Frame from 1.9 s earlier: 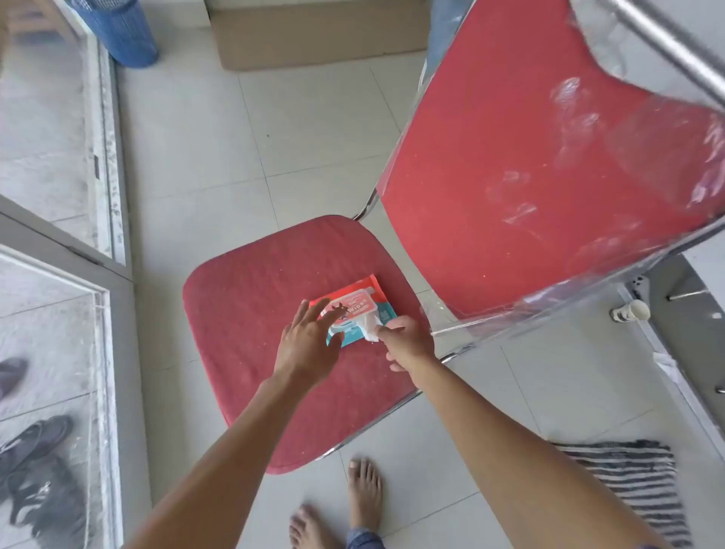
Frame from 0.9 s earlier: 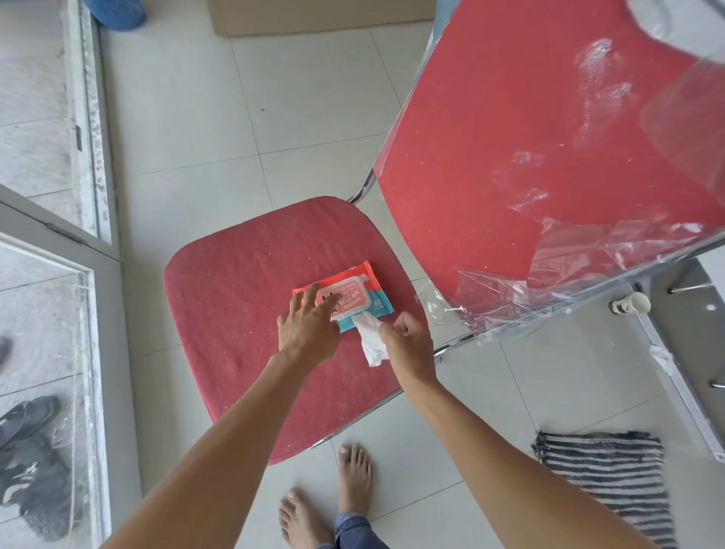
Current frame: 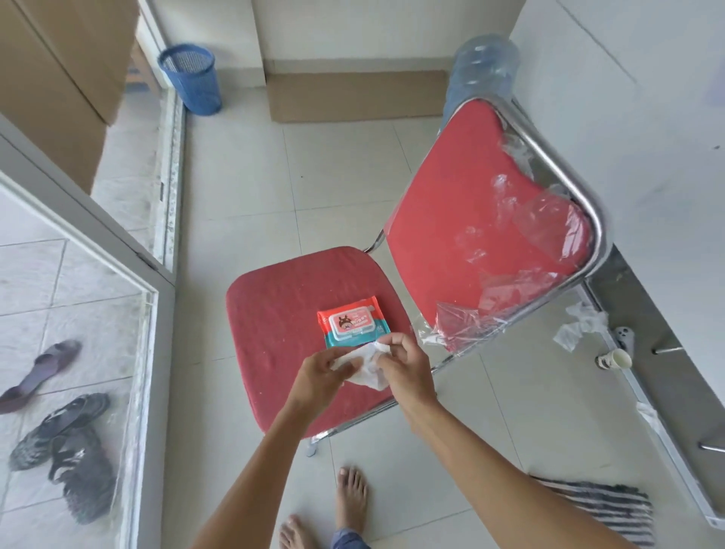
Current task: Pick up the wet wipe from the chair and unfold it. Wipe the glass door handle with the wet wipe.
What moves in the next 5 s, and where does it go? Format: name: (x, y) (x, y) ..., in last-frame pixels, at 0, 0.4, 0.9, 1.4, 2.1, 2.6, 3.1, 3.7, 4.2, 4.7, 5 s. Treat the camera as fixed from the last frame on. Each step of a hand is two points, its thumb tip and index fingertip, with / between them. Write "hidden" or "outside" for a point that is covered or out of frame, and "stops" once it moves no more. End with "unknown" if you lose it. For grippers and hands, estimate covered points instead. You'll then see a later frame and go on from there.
white wet wipe: (367, 366) (331, 439) outside hidden hidden hidden hidden hidden hidden hidden hidden
left hand: (357, 363)/(358, 355) (311, 447)/(300, 405) outside unknown
right hand: (380, 363)/(380, 345) (355, 439)/(348, 411) outside unknown

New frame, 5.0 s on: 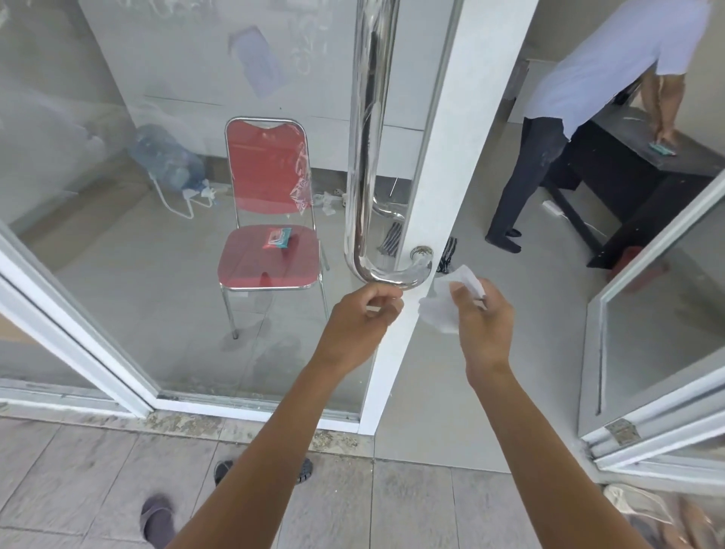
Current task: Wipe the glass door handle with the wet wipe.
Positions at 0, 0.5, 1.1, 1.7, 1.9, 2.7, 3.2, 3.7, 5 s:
white wet wipe: (449, 301) (456, 250) (439, 259) (426, 258) (421, 254) (421, 267) (404, 269) (396, 264) (375, 271)
left hand: (399, 302)/(407, 294) (403, 285)/(413, 278) (392, 293)/(402, 286) (388, 291)/(400, 283) (386, 292)/(395, 285) (384, 291)/(391, 285) (387, 290)/(396, 283) (372, 291)/(382, 287) (365, 292)/(367, 286)
right hand: (459, 284)/(454, 279) (446, 266)/(431, 243) (440, 281)/(424, 261) (438, 287)/(424, 263) (423, 274)/(408, 255) (425, 281)/(416, 279) (401, 284)/(398, 278) (398, 275)/(395, 266) (378, 289)/(379, 273)

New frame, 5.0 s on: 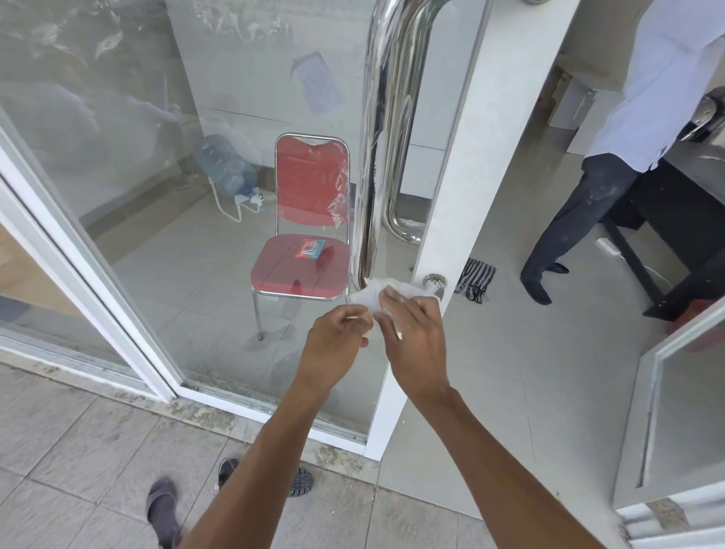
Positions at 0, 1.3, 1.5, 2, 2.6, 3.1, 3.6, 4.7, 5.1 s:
white wet wipe: (383, 294) (395, 300) (390, 301) (381, 316) (360, 283) (374, 260) (349, 249) (411, 305) (443, 289)
left hand: (367, 314)/(372, 308) (365, 311)/(367, 312) (365, 307)/(372, 314) (370, 298)/(379, 289) (366, 282)/(353, 253) (376, 228)/(369, 239) (362, 245)/(350, 224) (416, 290)/(433, 296) (444, 273)/(454, 297)
right hand: (384, 312)/(387, 297) (386, 319)/(382, 308) (390, 320)/(378, 299) (418, 280)/(410, 258) (408, 277)/(398, 254) (419, 268)/(408, 245) (417, 266)/(408, 242) (467, 302)/(450, 289) (493, 310)/(476, 296)

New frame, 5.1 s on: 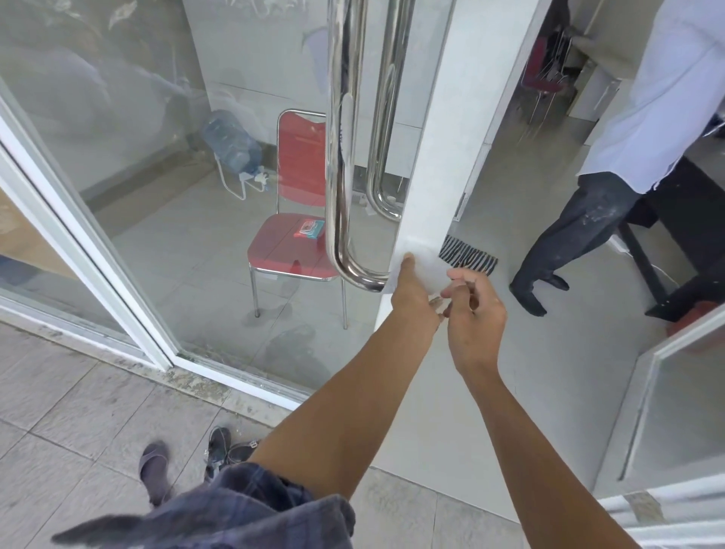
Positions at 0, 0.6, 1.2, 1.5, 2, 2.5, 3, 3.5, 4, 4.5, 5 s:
white wet wipe: (419, 266) (411, 261) (374, 286) (363, 274) (351, 233) (343, 240) (334, 193) (341, 172) (332, 144) (322, 157) (365, 127)
left hand: (420, 250)/(430, 276) (371, 263)/(377, 301) (339, 257)/(342, 267) (331, 250)/(333, 256) (314, 196)/(330, 213) (319, 175)/(340, 197) (307, 164)/(330, 189) (290, 144)/(317, 162) (274, 127)/(310, 138) (274, 117)/(317, 131) (289, 116)/(324, 128)
right hand: (465, 289)/(448, 274) (403, 279)/(404, 258) (372, 287)/(371, 268) (370, 273)/(365, 267) (351, 252)/(343, 209) (360, 223)/(362, 189) (340, 193)/(349, 174) (364, 158)/(349, 153) (334, 108)/(341, 101) (314, 121)/(334, 126) (375, 97)/(350, 104)

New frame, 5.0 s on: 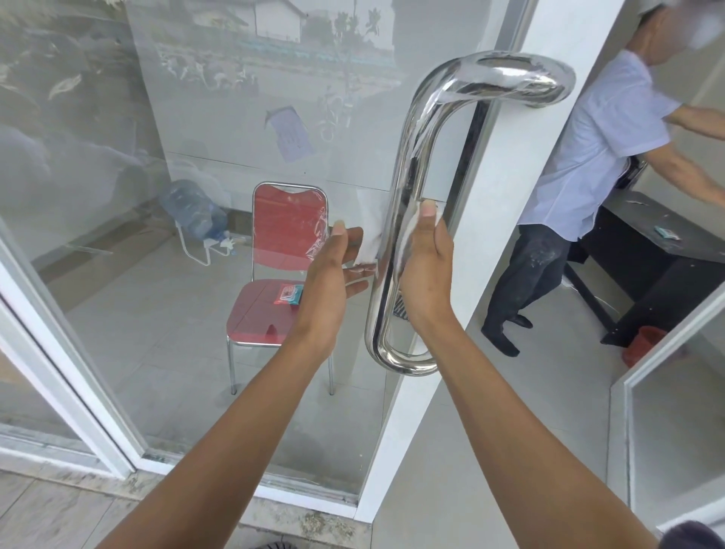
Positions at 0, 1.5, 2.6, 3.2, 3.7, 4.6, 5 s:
white wet wipe: (417, 232) (386, 283) (391, 187) (408, 128) (428, 129) (468, 86) (456, 107)
left hand: (340, 224)/(368, 230) (336, 239)/(365, 248) (358, 219)/(369, 217) (374, 168)/(389, 169) (420, 136)/(420, 124) (415, 101)/(404, 74) (434, 92)/(426, 66)
right hand: (427, 207)/(400, 213) (360, 265)/(382, 275) (394, 186)/(403, 185) (399, 122)/(410, 157) (459, 121)/(457, 113) (478, 77)/(453, 79) (478, 78)/(456, 65)

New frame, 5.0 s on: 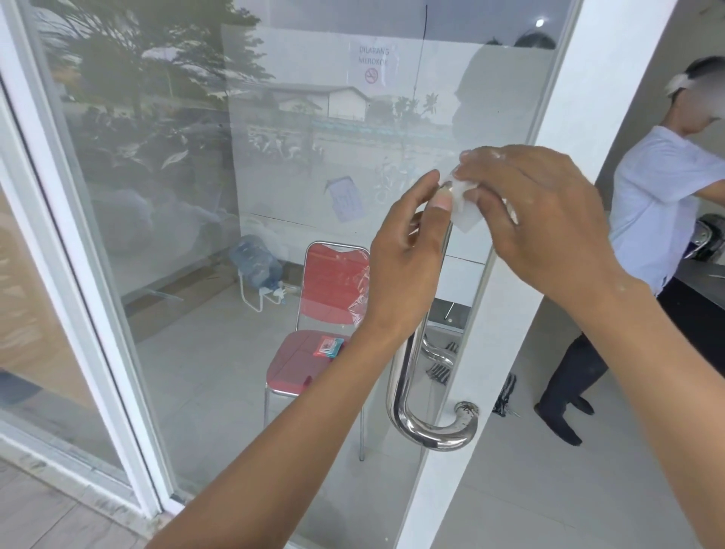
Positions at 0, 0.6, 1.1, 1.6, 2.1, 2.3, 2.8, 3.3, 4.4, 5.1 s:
white wet wipe: (467, 204) (503, 201) (560, 199) (547, 196) (545, 188) (536, 192) (506, 184) hidden (415, 256) (406, 356)
left hand: (443, 195)/(440, 173) (474, 190)/(464, 159) (512, 213)/(506, 173) (526, 223)/(535, 182) (505, 216)/(497, 170) (498, 216)/(483, 165) (458, 222)/(429, 183) (413, 209)/(423, 196) (369, 266)/(395, 267) (387, 319)/(413, 333)
right hand: (484, 182)/(466, 171) (525, 183)/(513, 166) (587, 192)/(579, 178) (570, 197)/(560, 169) (539, 203)/(545, 156) (538, 204)/(538, 155) (513, 189)/(502, 150) (454, 192)/(434, 184) (413, 278)/(396, 284) (387, 366)/(390, 380)

